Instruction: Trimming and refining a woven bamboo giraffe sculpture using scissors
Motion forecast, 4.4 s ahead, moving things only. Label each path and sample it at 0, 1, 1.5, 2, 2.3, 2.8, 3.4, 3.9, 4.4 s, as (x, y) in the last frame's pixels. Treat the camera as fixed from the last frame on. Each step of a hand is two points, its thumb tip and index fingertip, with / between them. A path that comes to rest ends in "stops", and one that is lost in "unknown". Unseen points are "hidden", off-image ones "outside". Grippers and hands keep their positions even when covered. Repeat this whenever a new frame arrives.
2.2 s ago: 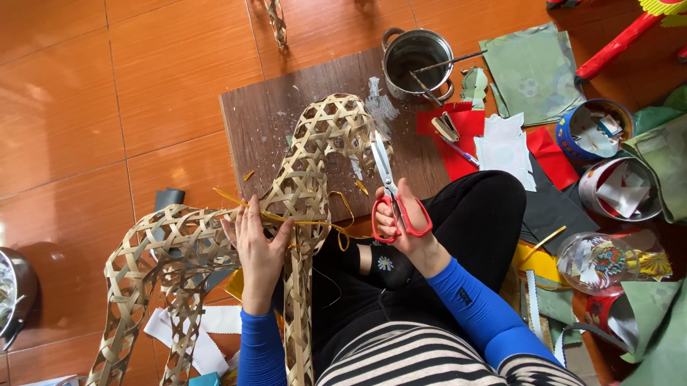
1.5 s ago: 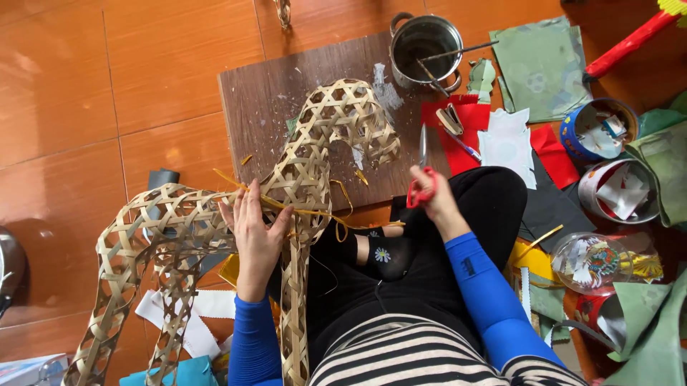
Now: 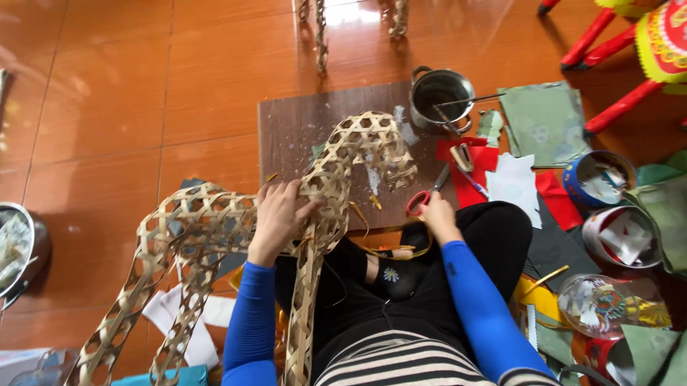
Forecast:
woven bamboo giraffe sculpture: (274, 220) (209, 183) (191, 201) (182, 213) (178, 212) (182, 211) (55, 155) (229, 125) (269, 84)
red-handled scissors: (432, 193) (447, 207) (435, 203) (407, 215) (410, 212) (438, 201) (400, 170) (434, 177) (434, 177)
long yellow ribbon strip: (403, 252) (403, 252) (403, 252) (403, 252) (403, 252) (403, 252) (403, 252) (381, 199) (394, 196)
left hand: (320, 203)/(300, 181) (255, 201)/(235, 171) (239, 229)/(215, 201) (232, 235)/(205, 217) (232, 227)/(206, 207) (232, 237)/(213, 223) (152, 185)/(97, 176) (281, 113)/(241, 91) (313, 112)/(281, 86)
right hand: (419, 207)/(431, 197) (452, 197)/(381, 212) (413, 168)/(381, 193) (371, 196)/(365, 215) (415, 176)/(378, 208) (417, 156)/(406, 192) (393, 177)/(398, 170) (389, 207)/(388, 208) (399, 168)/(402, 164)

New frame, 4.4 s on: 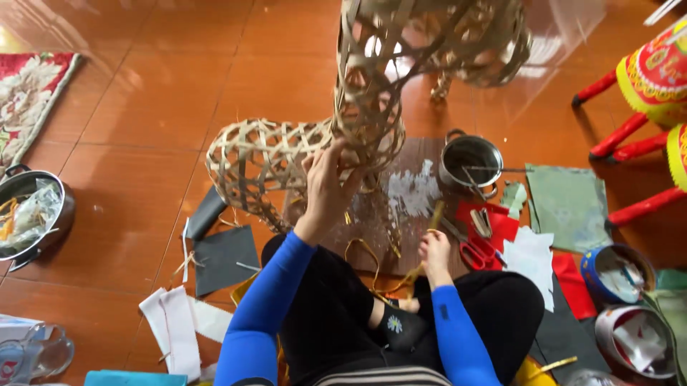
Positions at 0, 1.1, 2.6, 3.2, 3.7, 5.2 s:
woven bamboo giraffe sculpture: (338, 134) (331, 142) (357, 138) stops
long yellow ribbon strip: (424, 257) (377, 292) (436, 238) (427, 252) (432, 249) (477, 218)
left hand: (368, 165)/(348, 138) (363, 160)/(348, 167) (379, 150)/(378, 148) (379, 154)/(385, 144) (377, 147)/(378, 146) (377, 163)/(375, 167)
right hand: (424, 230)/(427, 228) (360, 212)/(364, 212) (429, 174)/(429, 175) (400, 141)/(398, 143) (395, 143)/(383, 139) (384, 163)/(378, 158)

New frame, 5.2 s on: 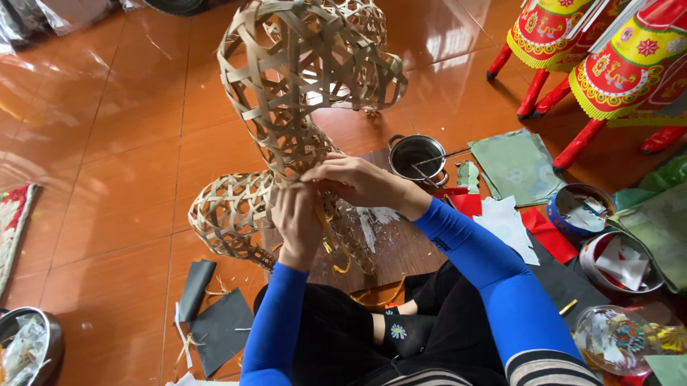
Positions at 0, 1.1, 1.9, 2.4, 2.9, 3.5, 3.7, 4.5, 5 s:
red-handled scissors: (397, 219) (397, 219) hidden hidden hidden hidden hidden hidden (427, 236)
long yellow ribbon strip: (327, 236) (325, 244) (332, 242) (347, 256) (343, 247) (337, 233) (339, 239) (325, 231) (317, 210)
left hand: (315, 190)/(315, 194) (325, 199)/(324, 206) (324, 197)/(325, 198) (319, 196)/(324, 193) (312, 192)/(305, 178) (313, 188)/(282, 174) (313, 187)/(289, 173) (318, 202)/(317, 196) (314, 213)/(316, 218)
right hand: (316, 190)/(310, 186) (329, 186)/(324, 182) (326, 203)/(330, 148) (346, 192)/(326, 165) (322, 192)/(319, 191) (317, 182)/(310, 183) (313, 186)/(307, 189) (403, 220)/(400, 215) (429, 250)/(429, 232)

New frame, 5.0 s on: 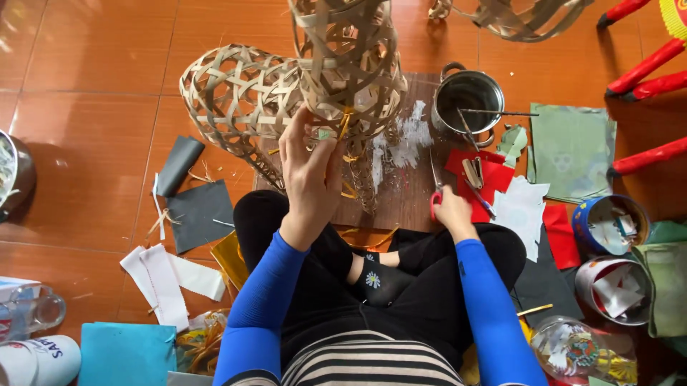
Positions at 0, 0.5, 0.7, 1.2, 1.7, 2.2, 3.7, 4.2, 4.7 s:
woven bamboo giraffe sculpture: (317, 80) (310, 85) (306, 88) (312, 92) (324, 82) (320, 80) (339, 85) (336, 93) (336, 93)
red-handled scissors: (438, 188) (395, 172) (398, 176) (378, 236) (378, 234) (378, 215) (420, 195) (441, 214) hidden
long yellow ribbon strip: (343, 139) (340, 135) (336, 134) (344, 133) (344, 124) (342, 162) (345, 180) (366, 203) (402, 208)
left hand: (339, 142)/(338, 148) (332, 142)/(335, 148) (332, 143)/(333, 146) (335, 142)/(337, 146) (339, 130)/(339, 135) (338, 132)/(338, 139) (344, 140)/(348, 140) (374, 210)/(378, 200) (338, 159)/(334, 143)
right hand: (437, 204)/(444, 185) (380, 173)/(391, 169) (385, 175)/(387, 176) (363, 250)/(366, 237) (363, 240)/(369, 233) (363, 225)/(364, 216) (410, 204)/(422, 196) (365, 207)/(369, 187) (405, 186)/(406, 185)

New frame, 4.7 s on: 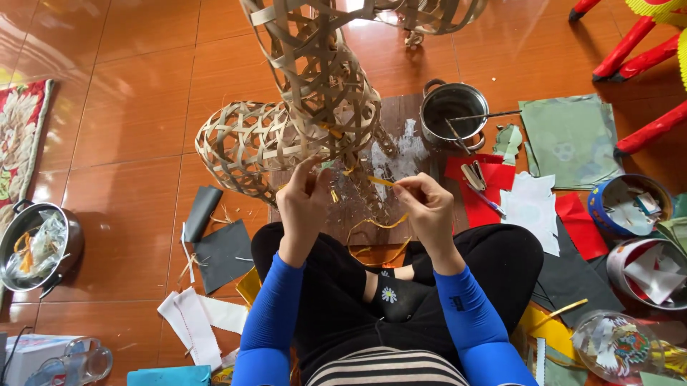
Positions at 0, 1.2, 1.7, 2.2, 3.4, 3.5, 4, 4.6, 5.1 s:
red-handled scissors: hidden (443, 200) (390, 282) (387, 282) (434, 196) (427, 187) (432, 196) (427, 186) (424, 184)
long yellow ribbon strip: (392, 209) (339, 219) (357, 206) (362, 216) (379, 213) (377, 212) (376, 214) (376, 210) (376, 208)
left hand: (325, 171)/(321, 158) (312, 222)/(315, 214) (333, 212)/(331, 199) (337, 217)/(337, 211) (342, 169)/(339, 162) (342, 171)/(341, 164) (348, 172)/(348, 165) stops
right hand: (391, 188)/(392, 187) (431, 209)/(434, 206) (390, 306)/(380, 292) (390, 302)/(376, 290) (428, 218)/(425, 195) (434, 206)/(427, 181) (436, 219)/(432, 207) (429, 207)/(425, 185) (424, 208)/(421, 189)

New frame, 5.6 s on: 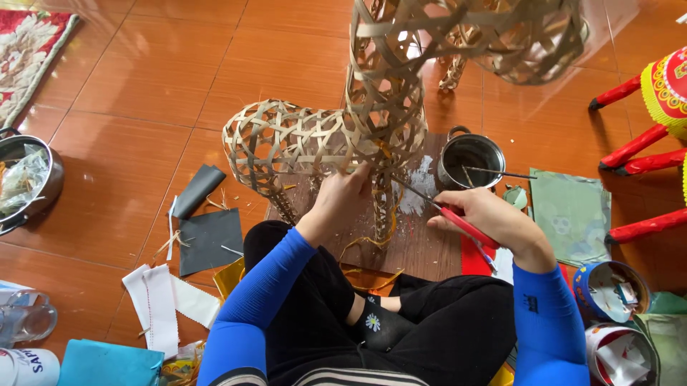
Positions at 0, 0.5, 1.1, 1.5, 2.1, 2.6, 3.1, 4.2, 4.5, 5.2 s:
woven bamboo giraffe sculpture: (360, 127) (357, 129) (360, 121) (355, 118) stops
red-handled scissors: (438, 206) (436, 206) (432, 195) (427, 194) (462, 203) (449, 211) (453, 196) (438, 209) (437, 209) (441, 203)
long yellow ribbon strip: (391, 227) (392, 228) (396, 223) (394, 223) (393, 227) (395, 228) (395, 229) (375, 238) stops
left hand: (370, 184)/(369, 174) (353, 179)/(349, 181) (379, 174)/(365, 154) (363, 177)/(367, 166) (364, 168)/(354, 156) (372, 168)/(361, 162) (370, 175)/(356, 169) (373, 167)/(366, 168) (374, 166)/(366, 167) (365, 167)/(360, 171)
right hand: (436, 226)/(439, 219) (434, 224)/(428, 206) (422, 214)/(421, 195) (431, 204)/(423, 199) (480, 225)/(463, 210) (455, 230)/(446, 208) (458, 223)/(451, 195) (451, 221)/(433, 206) (448, 223)/(430, 206) (457, 220)/(442, 201)

